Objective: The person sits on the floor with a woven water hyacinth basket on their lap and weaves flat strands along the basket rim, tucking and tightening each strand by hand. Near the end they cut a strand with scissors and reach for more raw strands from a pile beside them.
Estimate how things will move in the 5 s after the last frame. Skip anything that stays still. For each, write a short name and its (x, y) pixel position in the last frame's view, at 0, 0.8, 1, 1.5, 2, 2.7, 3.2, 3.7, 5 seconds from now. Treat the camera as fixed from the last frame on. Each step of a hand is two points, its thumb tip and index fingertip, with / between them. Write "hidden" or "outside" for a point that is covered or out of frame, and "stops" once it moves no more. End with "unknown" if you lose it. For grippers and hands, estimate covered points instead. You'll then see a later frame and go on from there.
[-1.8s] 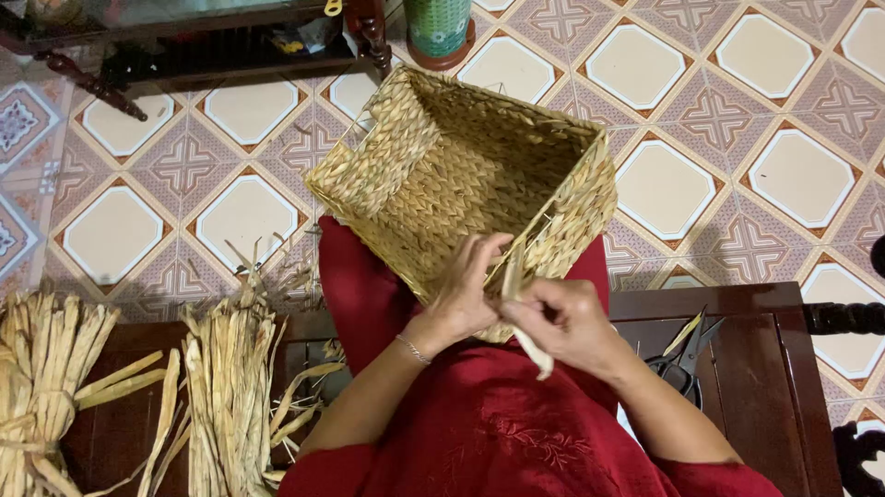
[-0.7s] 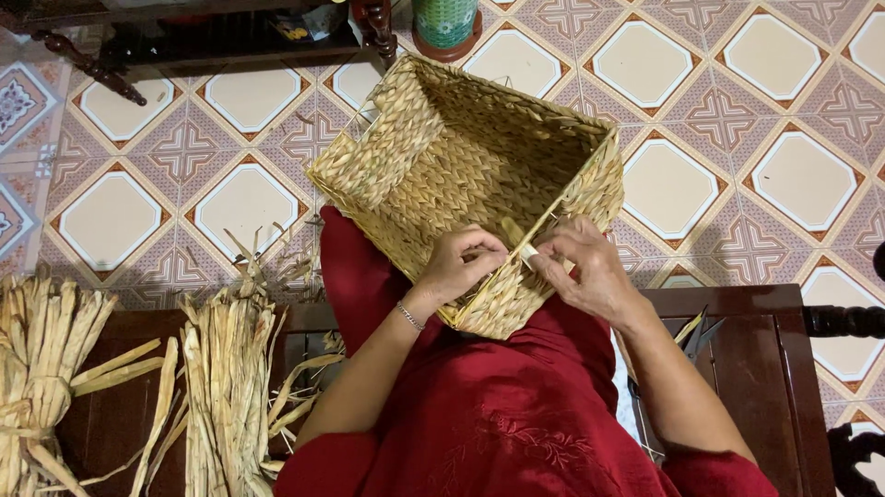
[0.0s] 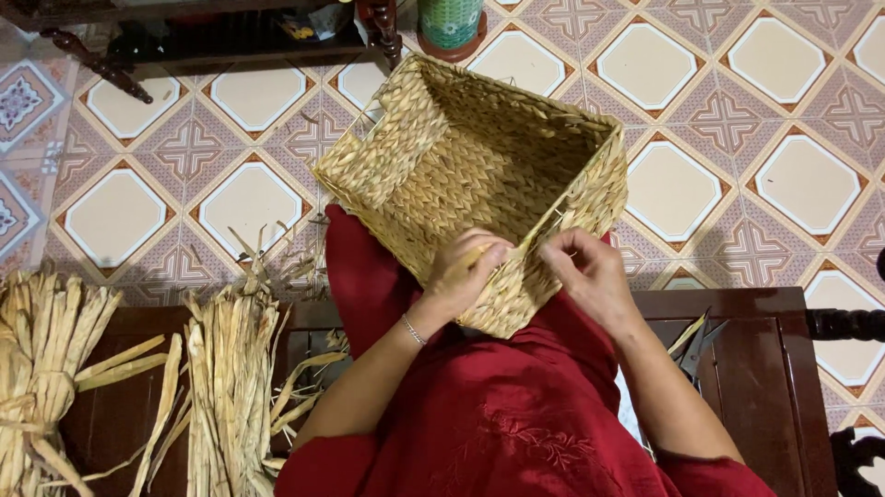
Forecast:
short pale hyacinth strand: (481, 253) (497, 250) (505, 242) (505, 237) (501, 241) (505, 235) (503, 242) (528, 282) (522, 275)
left hand: (499, 247)/(503, 250) (477, 257)/(466, 261) (469, 233)/(472, 237) (486, 236)/(489, 230) (491, 244)/(487, 230) (505, 253)/(507, 237) (506, 255)/(510, 248) (505, 259)/(512, 239) (522, 272)/(507, 241)
right hand: (546, 250)/(546, 251) (524, 247)/(527, 256) (520, 264)/(518, 252) (516, 266)/(516, 247) (518, 264)/(536, 233) (517, 263)/(525, 257) (516, 268)/(523, 265) (548, 307)/(557, 305) (522, 279)/(532, 285)

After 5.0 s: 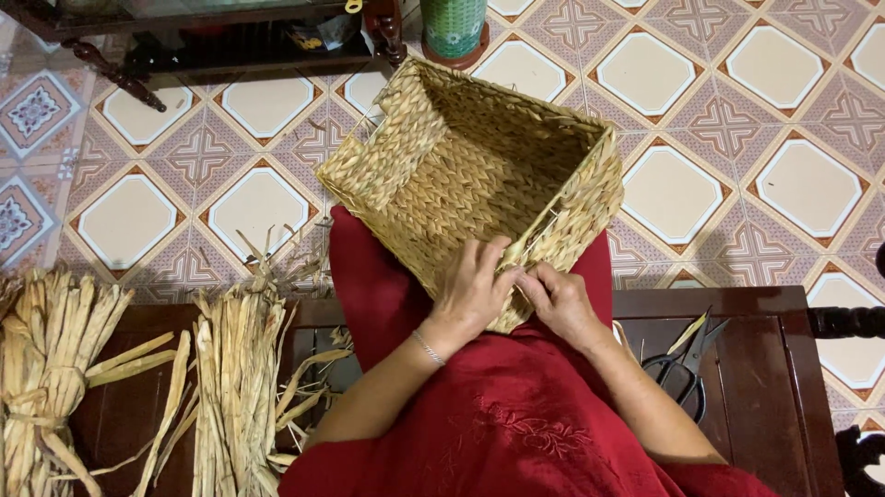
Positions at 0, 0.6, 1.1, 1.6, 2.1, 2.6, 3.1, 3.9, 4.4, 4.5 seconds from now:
short pale hyacinth strand: (519, 276) (517, 280) (511, 285) (475, 251) (475, 241) (484, 237) (495, 250) stops
left hand: (518, 272)/(504, 242) (516, 248)/(501, 257) (517, 281)/(507, 262) (500, 284)/(510, 267) (487, 248)/(483, 231) (484, 253)/(491, 246) (481, 252)/(485, 250) (490, 260)/(492, 245) (496, 261)/(498, 259) (488, 262)/(496, 257)
right hand: (519, 280)/(529, 286) (520, 290)/(529, 294) (514, 291)/(516, 302) (493, 257)/(476, 245) (513, 230)/(514, 216) (509, 273)/(537, 235) (509, 275)/(541, 239) (507, 272)/(528, 267) (505, 272)/(515, 266) (504, 273)/(514, 267)

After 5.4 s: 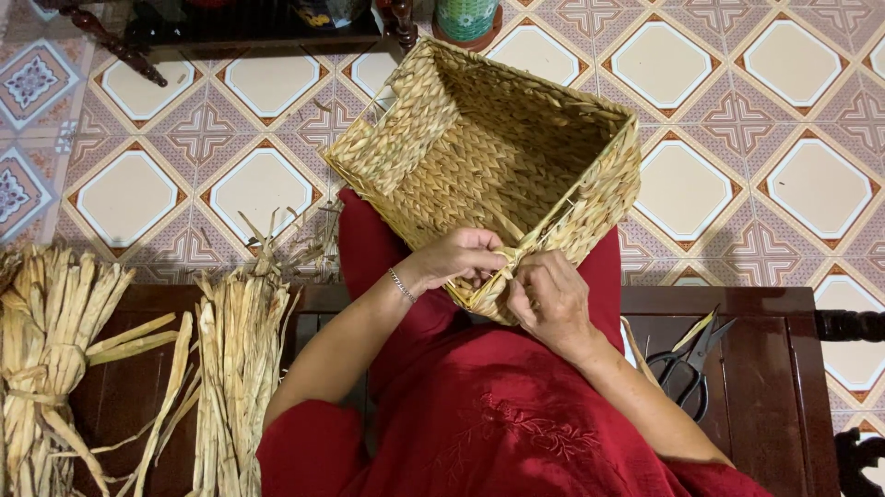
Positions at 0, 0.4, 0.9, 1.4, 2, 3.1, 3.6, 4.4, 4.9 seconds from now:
short pale hyacinth strand: (509, 260) (517, 281) (515, 279) (511, 283) (505, 277) (484, 264) (500, 255) stops
left hand: (503, 263)/(499, 265) (503, 267)/(497, 268) (501, 268)/(511, 255) (492, 271)/(493, 267) (497, 270)/(486, 283) (470, 265)/(484, 250) (492, 258)/(497, 243) (493, 255)/(499, 243) (494, 256)/(497, 257)
right hand: (519, 275)/(528, 280) (535, 296)/(544, 302) (516, 286)/(524, 302) (518, 296)/(527, 304) (520, 281)/(520, 301) (510, 269)/(529, 251) (507, 271)/(524, 271) (511, 266)/(518, 261) (507, 267)/(513, 260)

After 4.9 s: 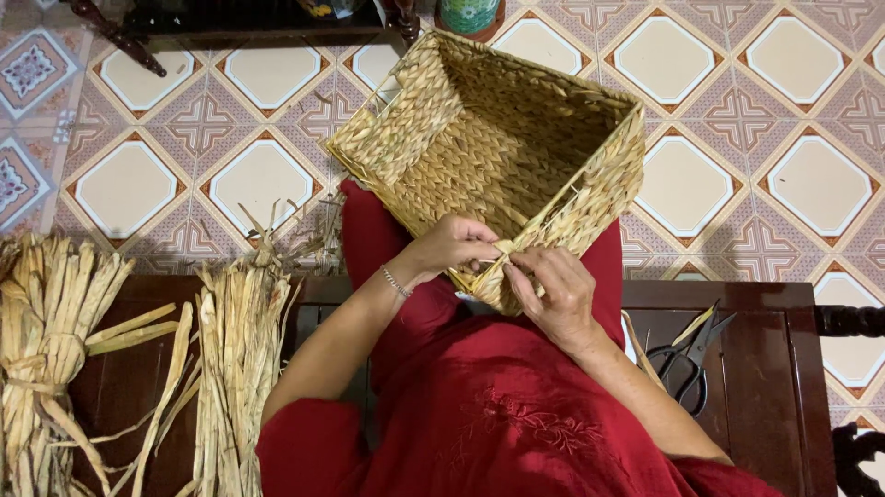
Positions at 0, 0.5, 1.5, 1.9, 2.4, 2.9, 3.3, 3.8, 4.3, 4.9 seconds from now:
woven water hyacinth basket: (488, 163) (487, 163) (489, 161) (493, 166) (493, 164) (486, 152) (504, 143) (537, 154) (541, 145) (507, 157)
short pale hyacinth strand: (505, 248) (507, 272) (500, 277) (493, 265) hidden hidden hidden hidden hidden hidden
long flat hyacinth strand: (642, 353) (642, 353) (642, 353) (642, 353) (642, 353) (642, 353) (642, 353) (642, 353) (836, 434) (710, 236)
left hand: (495, 253)/(499, 254) (506, 260)/(501, 261) (500, 267)/(496, 261) (496, 261)/(495, 260) (495, 265)/(487, 270) (519, 228)/(515, 231) (532, 213)/(531, 214) (529, 214)/(527, 214) (534, 199)/(530, 200) (524, 222)/(529, 217)
right hand: (509, 264)/(515, 257) (521, 280)/(524, 285) (508, 291)/(518, 302) (560, 260)/(566, 253) (587, 279)/(600, 265) (562, 225)/(598, 186) (573, 226)/(594, 208) (685, 363)/(684, 363) (650, 339)/(650, 330) (597, 241)/(588, 236)

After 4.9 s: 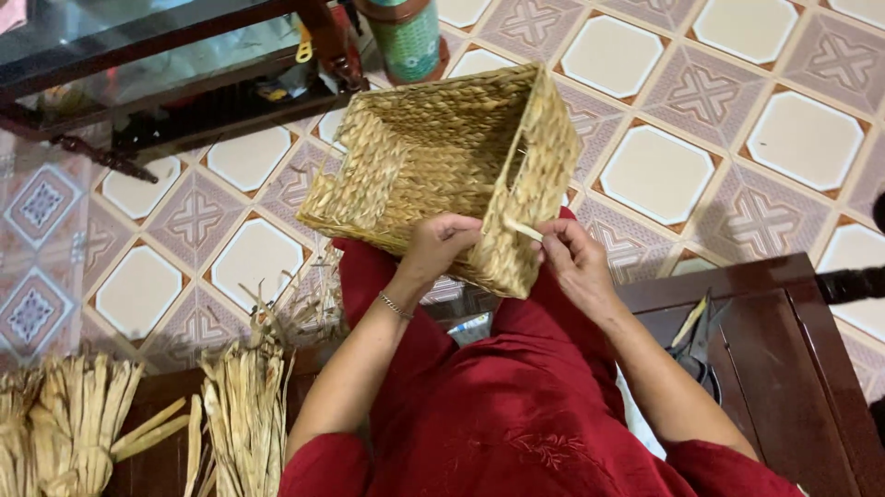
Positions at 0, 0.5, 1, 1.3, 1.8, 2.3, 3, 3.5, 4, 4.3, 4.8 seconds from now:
woven water hyacinth basket: (445, 177) (437, 183) (431, 186) stops
long flat hyacinth strand: (532, 232) (471, 234) (449, 239) (441, 232) (425, 241) (418, 246) (419, 252) (451, 272) (421, 295) (416, 322) (303, 238)
left hand: (475, 233)/(481, 228) (480, 239)/(482, 232) (482, 243)/(486, 232) (481, 240)/(486, 227) (477, 232)/(478, 231) (457, 246)/(460, 245) (475, 247)/(478, 240) (483, 248)/(471, 253) (491, 273)/(468, 242) (459, 240)/(476, 250) (314, 215)/(333, 220)
right hand: (545, 237)/(537, 234) (511, 234)/(508, 236) (497, 234)/(506, 242) (497, 233)/(507, 239) (490, 230)/(503, 239) (488, 242)/(497, 247) (496, 251)/(498, 247) (513, 278)/(527, 285) (495, 303)/(488, 299) (488, 239)/(484, 217) (483, 242)/(481, 233)

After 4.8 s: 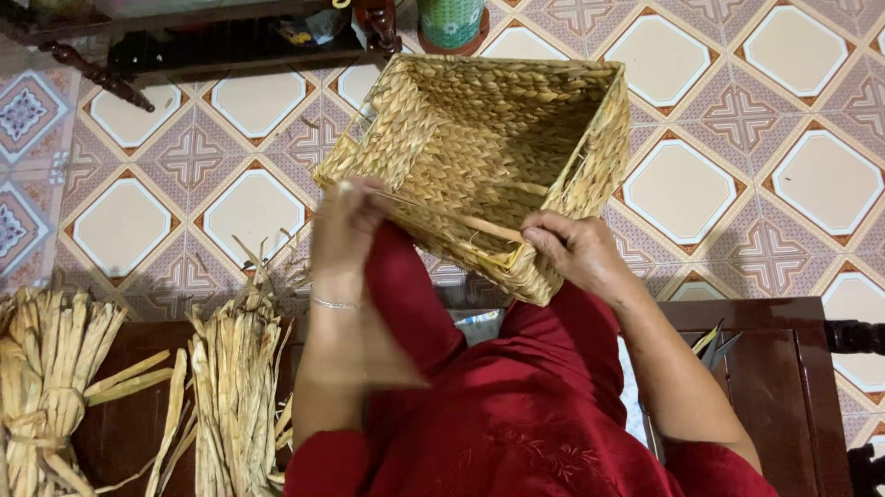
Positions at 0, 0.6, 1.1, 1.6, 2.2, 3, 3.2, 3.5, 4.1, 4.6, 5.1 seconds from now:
long flat hyacinth strand: (436, 211) (343, 194) (381, 190) (522, 244) (538, 216) (540, 206) (540, 140) (515, 210) (485, 208) (624, 345) (613, 341)
left hand: (358, 183)/(377, 191) (269, 158)/(184, 164) (277, 163)/(292, 159) (499, 235)/(502, 219) (502, 244)/(507, 232) (516, 241)/(525, 221) (519, 242)/(517, 231) (505, 240)/(522, 202) (518, 239)/(524, 236) stops
right hand: (527, 239)/(525, 229) (532, 239)/(517, 234) (525, 254)/(517, 232) (520, 257)/(519, 232) (524, 250)/(532, 198) (535, 246)/(532, 227) (534, 244)/(540, 237) (537, 252)/(534, 234) (578, 274)/(577, 288) (675, 401)/(684, 409) (628, 346)/(627, 320)

